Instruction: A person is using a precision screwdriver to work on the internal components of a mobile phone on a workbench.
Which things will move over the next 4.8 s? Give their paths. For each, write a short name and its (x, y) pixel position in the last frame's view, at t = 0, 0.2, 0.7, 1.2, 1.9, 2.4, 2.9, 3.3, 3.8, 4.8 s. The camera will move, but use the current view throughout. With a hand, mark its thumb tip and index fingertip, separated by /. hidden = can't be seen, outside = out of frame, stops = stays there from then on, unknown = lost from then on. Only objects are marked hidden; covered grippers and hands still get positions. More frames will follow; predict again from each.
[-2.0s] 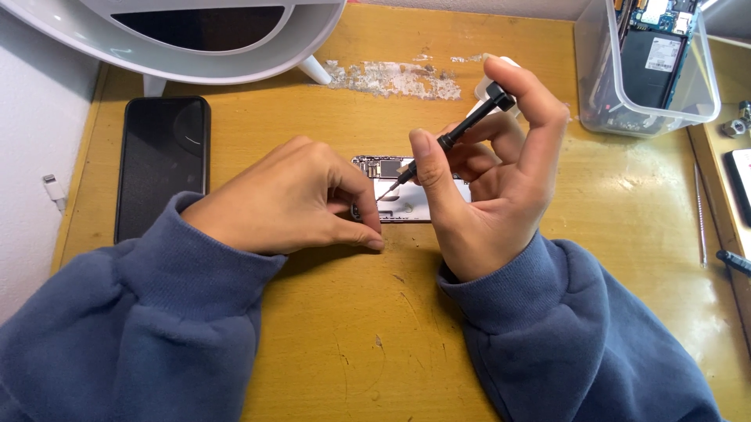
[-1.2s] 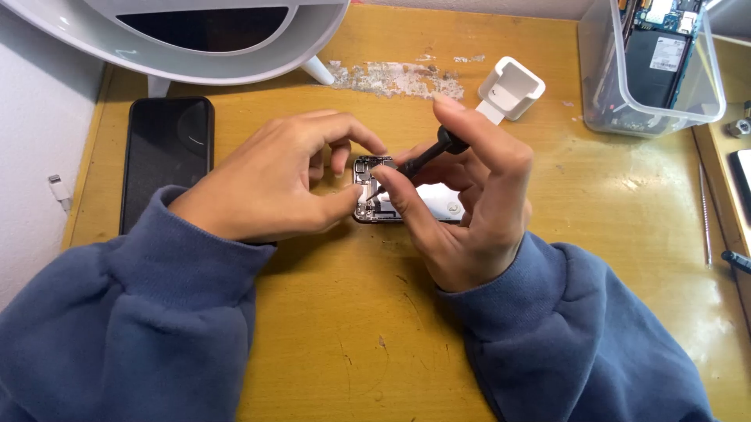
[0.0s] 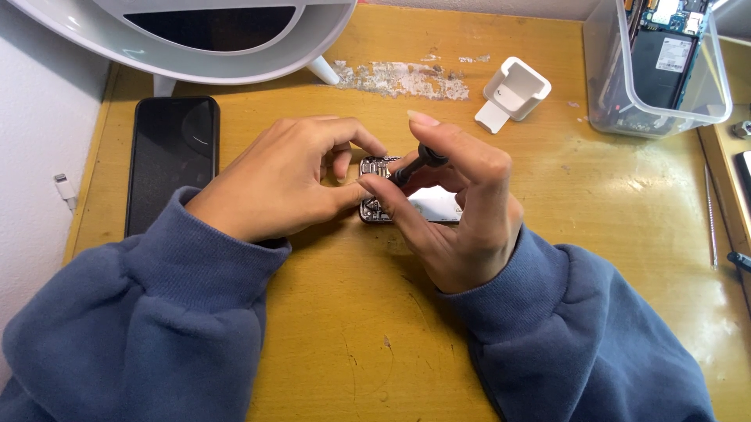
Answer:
black precision screwdriver: (408, 171) (407, 173) (409, 170) (408, 172) (380, 175) (392, 161) (394, 160) (394, 160) (398, 158) (458, 136)
left hand: (366, 188)/(382, 160) (376, 190)/(382, 159) (366, 188)/(382, 161) (372, 190)/(381, 160) (356, 189)/(368, 171) (363, 191)/(382, 159) (366, 191)/(382, 163) (364, 188)/(382, 161) (365, 189)/(381, 160) (383, 224)/(376, 223)
right hand: (370, 185)/(430, 127) (368, 182)/(430, 132) (370, 182)/(434, 126) (367, 184)/(430, 128) (382, 184)/(387, 117) (375, 174)/(406, 102) (375, 173)/(408, 103) (406, 183)/(410, 104) (411, 182)/(419, 102) (441, 123)/(501, 64)

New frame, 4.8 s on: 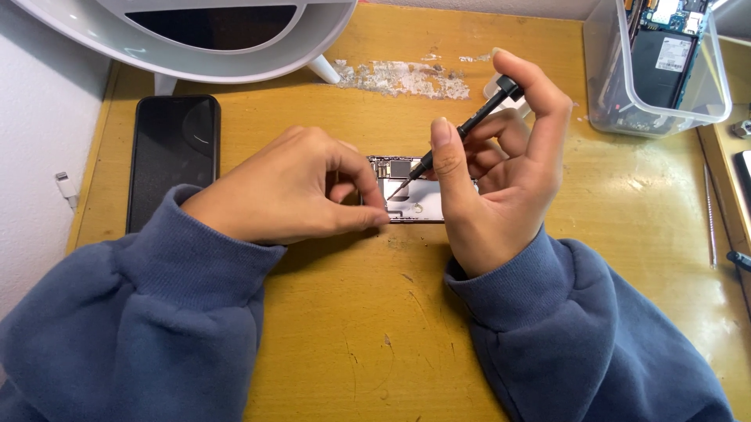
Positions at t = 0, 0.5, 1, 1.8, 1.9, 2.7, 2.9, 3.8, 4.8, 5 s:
black precision screwdriver: (458, 135) (453, 135) (415, 162) (386, 189) (381, 190) (383, 180) (383, 180) (387, 175) (418, 150) (417, 150)
left hand: (384, 222)/(376, 222) (387, 239)/(373, 231) (372, 187)/(357, 172) (378, 194)/(359, 179) (358, 196)/(359, 186) (360, 193)/(357, 183) (365, 190)/(358, 183) (360, 193)/(358, 186) (382, 173)/(364, 181) (381, 170)/(364, 181)
right hand: (441, 122)/(500, 63) (434, 123)/(493, 67) (383, 176)/(442, 109) (355, 199)/(398, 152) (358, 194)/(393, 153) (360, 189)/(391, 131) (386, 194)/(388, 131) (365, 189)/(393, 120) (390, 160)/(441, 88) (389, 162)/(441, 90)

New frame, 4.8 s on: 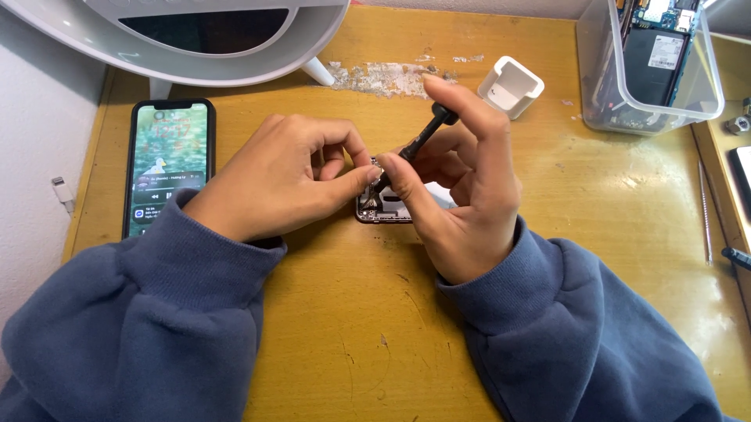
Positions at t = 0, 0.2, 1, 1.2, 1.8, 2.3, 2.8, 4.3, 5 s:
black precision screwdriver: (411, 150) (410, 150) (453, 135) (449, 138) (449, 133) (418, 123) (398, 129) (373, 134) (379, 130)
left hand: (377, 173)/(359, 182) (376, 171)/(359, 182) (381, 225)/(374, 224) (382, 245)/(369, 233) (364, 210)/(360, 171) (376, 215)/(376, 158) (378, 213)/(368, 165) (369, 198)/(350, 175) (376, 208)/(354, 171)
right hand: (383, 161)/(433, 88) (383, 163)/(433, 91) (439, 121)/(504, 68) (435, 121)/(499, 69) (427, 128)/(499, 68) (387, 135)/(459, 69) (369, 139)/(426, 77) (386, 153)/(380, 72) (393, 155)/(396, 60)

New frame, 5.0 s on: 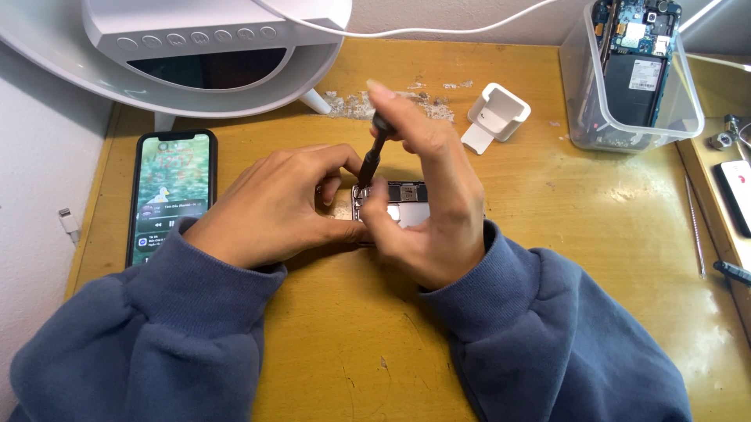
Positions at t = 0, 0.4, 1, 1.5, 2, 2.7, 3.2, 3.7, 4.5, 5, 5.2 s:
black precision screwdriver: (372, 158) (375, 157) (395, 147) (390, 151) (373, 163) (390, 153) (392, 150) (395, 150) (398, 150) (398, 151) (405, 148)
left hand: (373, 230)/(350, 195) (377, 232)/(364, 195) (377, 237)/(365, 188) (374, 236)/(362, 192) (376, 232)/(351, 191) (374, 234)/(336, 194) (373, 236)/(346, 192) (374, 237)/(349, 190) stops
right hand: (387, 180)/(385, 96) (373, 174)/(391, 95) (379, 154)/(422, 88) (378, 158)/(413, 94) (360, 174)/(377, 114) (372, 159)/(408, 93) (374, 155)/(411, 90) (374, 155)/(416, 90) (374, 155)/(419, 91) (373, 156)/(417, 93) (381, 150)/(429, 93)

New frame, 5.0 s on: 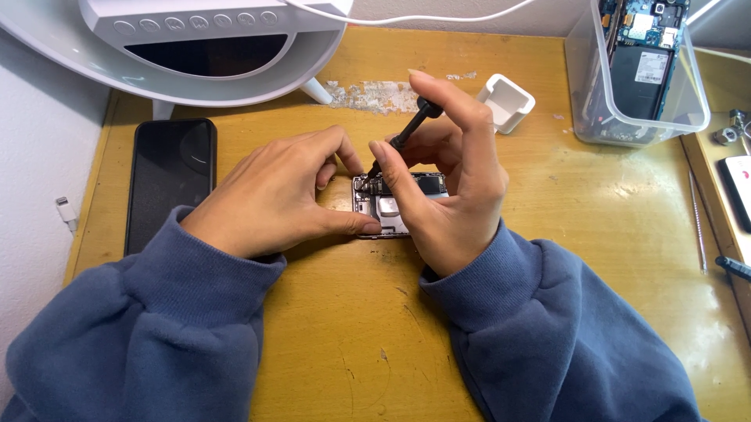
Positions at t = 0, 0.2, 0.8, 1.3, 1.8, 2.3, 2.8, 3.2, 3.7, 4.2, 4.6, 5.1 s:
black precision screwdriver: (400, 142) (407, 139) (419, 155) (427, 159) (428, 159) (427, 160) (428, 159) (428, 158) (431, 156) (434, 151) (421, 159) (394, 169)
left hand: (372, 229)/(351, 180) (373, 232)/(352, 182) (372, 232)/(351, 179) (376, 231)/(350, 181) (374, 231)/(351, 180) (374, 231)/(351, 181) (374, 231)/(351, 180) (376, 231)/(350, 180) (357, 196)/(347, 187) (345, 185)/(336, 183) (346, 186)/(337, 182) (346, 205)/(349, 166)
right hand: (374, 147)/(420, 82) (382, 141)/(433, 82) (388, 161)/(427, 130) (401, 155)/(448, 145) (402, 154)/(449, 145) (403, 155)/(448, 147) (403, 154)/(450, 145) (407, 150)/(453, 144) (410, 148)/(453, 139) (419, 133)/(459, 105) (390, 161)/(447, 96) (367, 179)/(398, 123)

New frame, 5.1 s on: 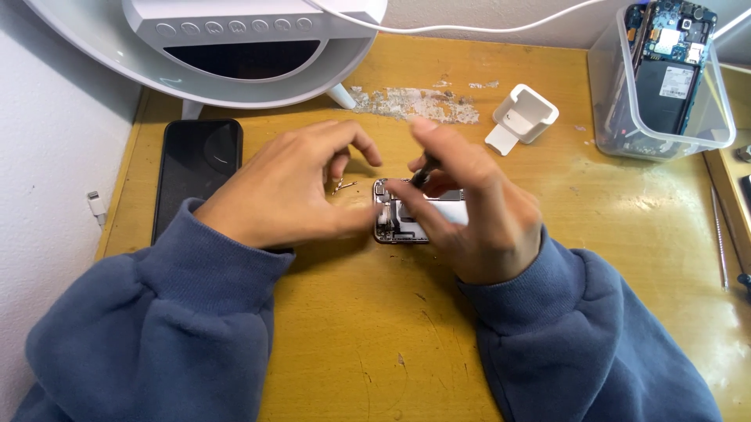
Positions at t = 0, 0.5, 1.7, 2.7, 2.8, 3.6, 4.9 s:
black precision screwdriver: (421, 176) (421, 143) (405, 157) (395, 157) (397, 154) (404, 147) (408, 142)
left hand: (369, 209)/(372, 170) (385, 245)/(377, 180) (389, 243)/(351, 187) (381, 241)/(390, 160) (391, 244)/(357, 188) (387, 246)/(386, 187) (388, 247)/(381, 178)
right hand: (392, 184)/(429, 131) (394, 149)/(449, 89) (376, 158)/(427, 112) (377, 167)/(400, 111) (378, 156)/(400, 107) (375, 159)/(414, 89) (393, 157)/(425, 84)

